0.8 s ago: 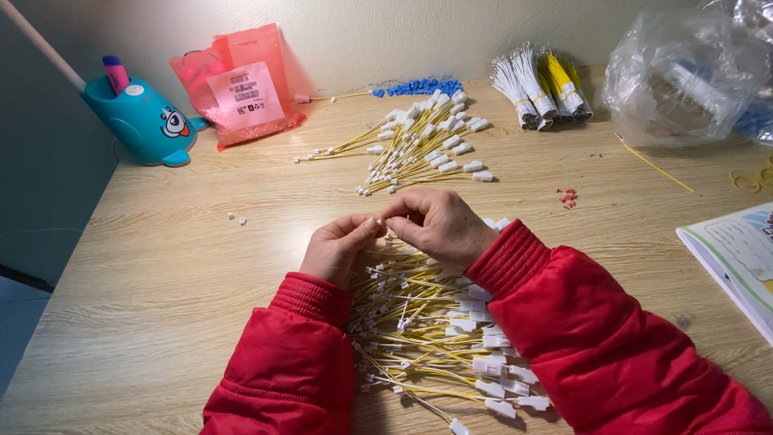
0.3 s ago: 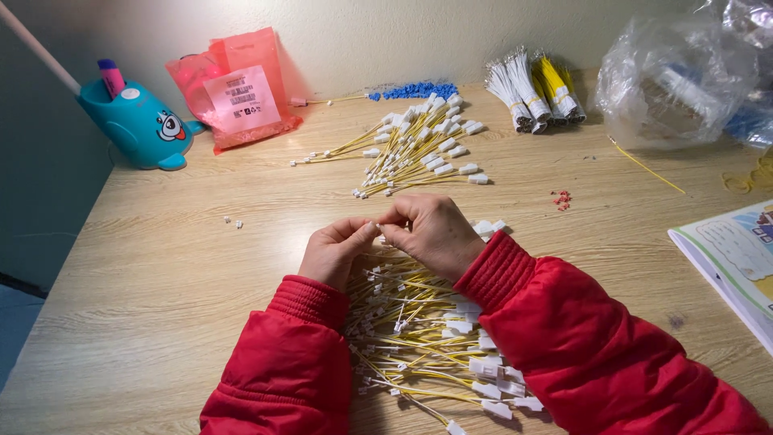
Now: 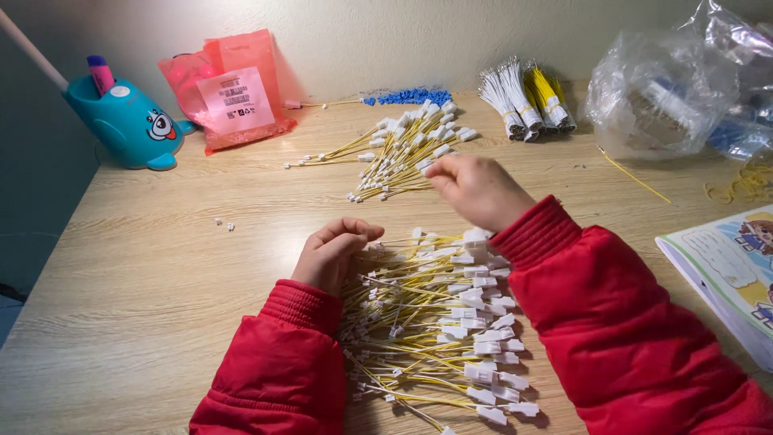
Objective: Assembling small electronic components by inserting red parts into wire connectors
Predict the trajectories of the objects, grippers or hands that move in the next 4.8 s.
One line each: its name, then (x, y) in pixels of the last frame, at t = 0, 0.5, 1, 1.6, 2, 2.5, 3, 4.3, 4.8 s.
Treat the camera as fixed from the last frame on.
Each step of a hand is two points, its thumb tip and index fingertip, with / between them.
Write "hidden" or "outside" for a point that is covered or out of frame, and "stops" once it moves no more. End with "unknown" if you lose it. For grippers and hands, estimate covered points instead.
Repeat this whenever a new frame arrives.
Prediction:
yellow wire with white connectors: (392, 214) (406, 190) (412, 192) (427, 190) stops
yellow wire with white connectors: hidden hidden (395, 239) (421, 225) (417, 221) (418, 220) (414, 219) (377, 225) (379, 226)
tiny red plastic insert: hidden hidden hidden hidden hidden (549, 210) (522, 186) (370, 223) (373, 222)
left hand: (368, 240)/(371, 229) (371, 237)/(372, 223) (365, 221)/(362, 205) (366, 225)/(367, 219) (363, 225)/(363, 219) (365, 227)/(364, 222) (367, 224)/(365, 220) (361, 220)/(354, 212) (365, 224)/(360, 213)
right hand: (433, 183)/(424, 180) (430, 185)/(437, 187) (420, 208)/(433, 207) (455, 189)/(459, 191) (570, 207)/(556, 205) (546, 196)/(544, 196) (527, 177)/(528, 178) (371, 223)/(369, 224) (372, 224)/(372, 220)

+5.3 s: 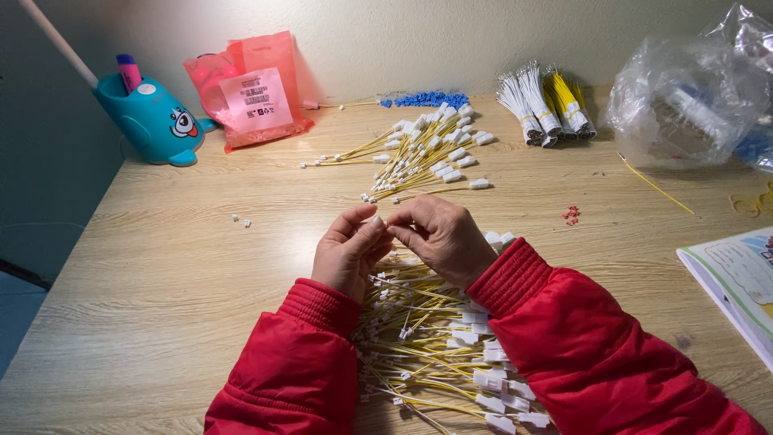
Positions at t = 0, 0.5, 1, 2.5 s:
yellow wire with white connectors: (393, 227) (394, 227) (397, 228) (423, 211)
right hand: (386, 227)/(385, 226) (389, 228)/(386, 228) (395, 231)/(390, 227) (451, 201)/(454, 200)

